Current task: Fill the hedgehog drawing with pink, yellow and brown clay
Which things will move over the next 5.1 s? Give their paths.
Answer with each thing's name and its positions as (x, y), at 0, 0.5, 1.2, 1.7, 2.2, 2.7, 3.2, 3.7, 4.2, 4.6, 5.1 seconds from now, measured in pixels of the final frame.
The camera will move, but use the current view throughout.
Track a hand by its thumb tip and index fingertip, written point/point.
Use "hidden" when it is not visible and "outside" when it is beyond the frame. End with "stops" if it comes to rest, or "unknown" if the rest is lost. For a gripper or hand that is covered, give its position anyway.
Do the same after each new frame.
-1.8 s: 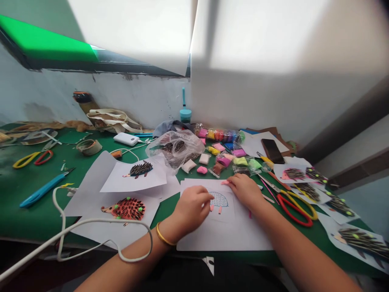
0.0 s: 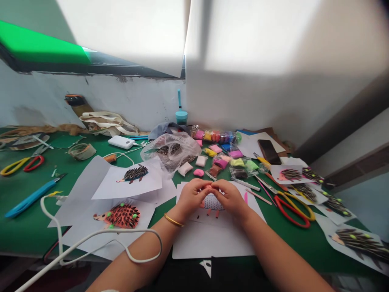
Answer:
salmon-pink clay lump: (208, 187) (198, 179) (203, 185) hidden hidden hidden hidden hidden (203, 184) (203, 184) (203, 179)
small bag of dark clay: (238, 174) (238, 174) (238, 174) (235, 172) (233, 169) (223, 176) (214, 181) (214, 187) (236, 175) (240, 175) (240, 175)
left hand: (210, 187)/(212, 184) (198, 174)/(199, 179) (205, 184)/(206, 182) (206, 192)/(208, 190) (205, 190)/(205, 194) (206, 182)/(207, 184) (209, 184)/(210, 183) (215, 190)/(217, 184) (202, 194)/(201, 192) (200, 188)/(202, 185) (205, 180)/(206, 176)
right hand: (211, 189)/(207, 189) (198, 214)/(197, 214) (217, 187)/(212, 187) (238, 174)/(235, 166) (234, 172)/(232, 167) (225, 182)/(223, 173) (220, 185)/(216, 181) (218, 188)/(213, 184) (240, 176)/(233, 169) (221, 184)/(215, 183) (220, 185)/(215, 182)

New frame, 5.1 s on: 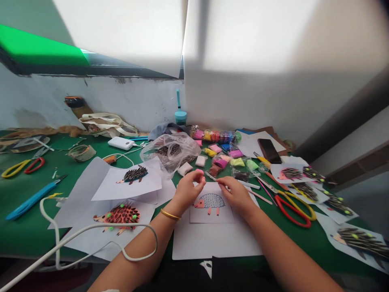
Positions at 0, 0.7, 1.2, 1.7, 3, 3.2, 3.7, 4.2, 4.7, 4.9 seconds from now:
salmon-pink clay lump: (203, 179) (214, 194) (213, 194) (212, 189) stops
left hand: (205, 180)/(205, 176) (215, 191)/(215, 198) (215, 192)/(213, 199) (214, 189)/(212, 191) (212, 186)/(210, 187) (212, 187)/(211, 188) (214, 188)/(210, 189) (212, 188)/(214, 187) stops
right hand: (220, 185)/(215, 182) (211, 197)/(214, 198) (211, 202)/(207, 192) (216, 190)/(209, 186) (209, 195)/(210, 184) (211, 192)/(211, 189) (215, 190)/(211, 188) (212, 190)/(209, 190) (212, 192)/(210, 196) (213, 193)/(214, 197)

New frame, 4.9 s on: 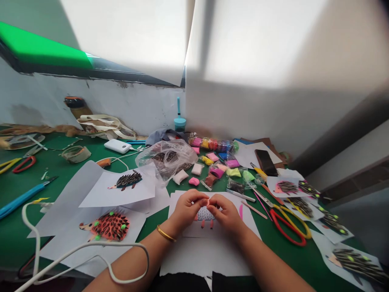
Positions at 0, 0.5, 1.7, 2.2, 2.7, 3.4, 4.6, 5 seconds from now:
left hand: (207, 200)/(209, 200) (207, 199)/(207, 201) (211, 205)/(210, 210) (210, 202)/(209, 204) (210, 202)/(207, 198) (210, 203)/(209, 208) (210, 203)/(209, 201) (208, 201)/(210, 198)
right hand: (208, 206)/(209, 209) (205, 208)/(210, 207) (207, 209)/(207, 208) (209, 206)/(206, 204) (209, 206)/(205, 200) (207, 206)/(204, 199) (210, 204)/(209, 203) (207, 204)/(204, 204)

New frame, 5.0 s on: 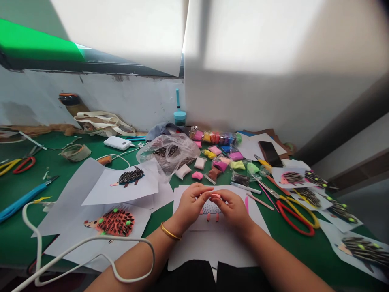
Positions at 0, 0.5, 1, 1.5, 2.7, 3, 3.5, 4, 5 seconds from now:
left hand: (213, 194)/(215, 191) (212, 194)/(214, 194) (214, 194)/(216, 192) (214, 195)/(215, 192) (214, 196)/(215, 194) (215, 196)/(215, 192) (215, 196)/(215, 196) (213, 194)/(212, 199) (216, 197)/(214, 198)
right hand: (212, 198)/(209, 198) (210, 200)/(205, 197) (212, 198)/(205, 197) (211, 198)/(208, 203) (211, 199)/(214, 208) (212, 199)/(209, 205) (210, 200)/(212, 208) stops

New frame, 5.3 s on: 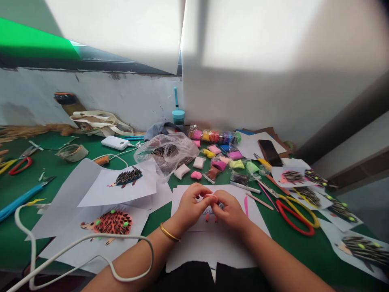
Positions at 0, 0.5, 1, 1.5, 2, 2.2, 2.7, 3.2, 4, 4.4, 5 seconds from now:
left hand: (214, 196)/(212, 199) (212, 196)/(211, 199) (212, 194)/(211, 196) (212, 195)/(211, 194) (211, 194)/(210, 194) (208, 191)/(210, 191) (196, 200)/(198, 198) (208, 201)/(205, 202) (212, 196)/(211, 193) (213, 197)/(215, 193) (215, 199)/(217, 195)
right hand: (211, 201)/(211, 208) (210, 201)/(210, 208) (208, 201)/(208, 207) (209, 200)/(210, 208) (211, 199)/(209, 205) (213, 195)/(210, 197) (213, 199)/(211, 199) (209, 203)/(208, 204) (213, 196)/(212, 197) (213, 195)/(210, 194) (214, 194)/(215, 194)

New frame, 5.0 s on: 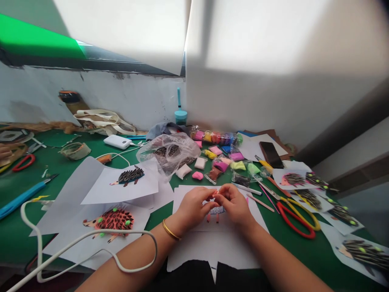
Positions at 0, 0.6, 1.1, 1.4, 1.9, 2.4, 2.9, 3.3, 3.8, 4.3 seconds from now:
salmon-pink clay lump: (214, 195) (212, 192) (219, 198) (209, 194) (212, 196) (213, 200) (204, 191) (202, 189) stops
left hand: (216, 200)/(219, 196) (210, 190)/(215, 188) (207, 188)/(210, 182) (213, 198)/(215, 181) (212, 194)/(213, 199) (216, 195)/(215, 208) (209, 191)/(210, 187) (208, 187)/(206, 190) (206, 186)/(207, 185) (204, 183)/(204, 185)
right hand: (216, 194)/(216, 194) (215, 198)/(208, 188) (217, 194)/(212, 196) (210, 200)/(201, 190) (212, 198)/(211, 196) (213, 202)/(210, 201) (213, 200)/(213, 196) (215, 199)/(211, 198) stops

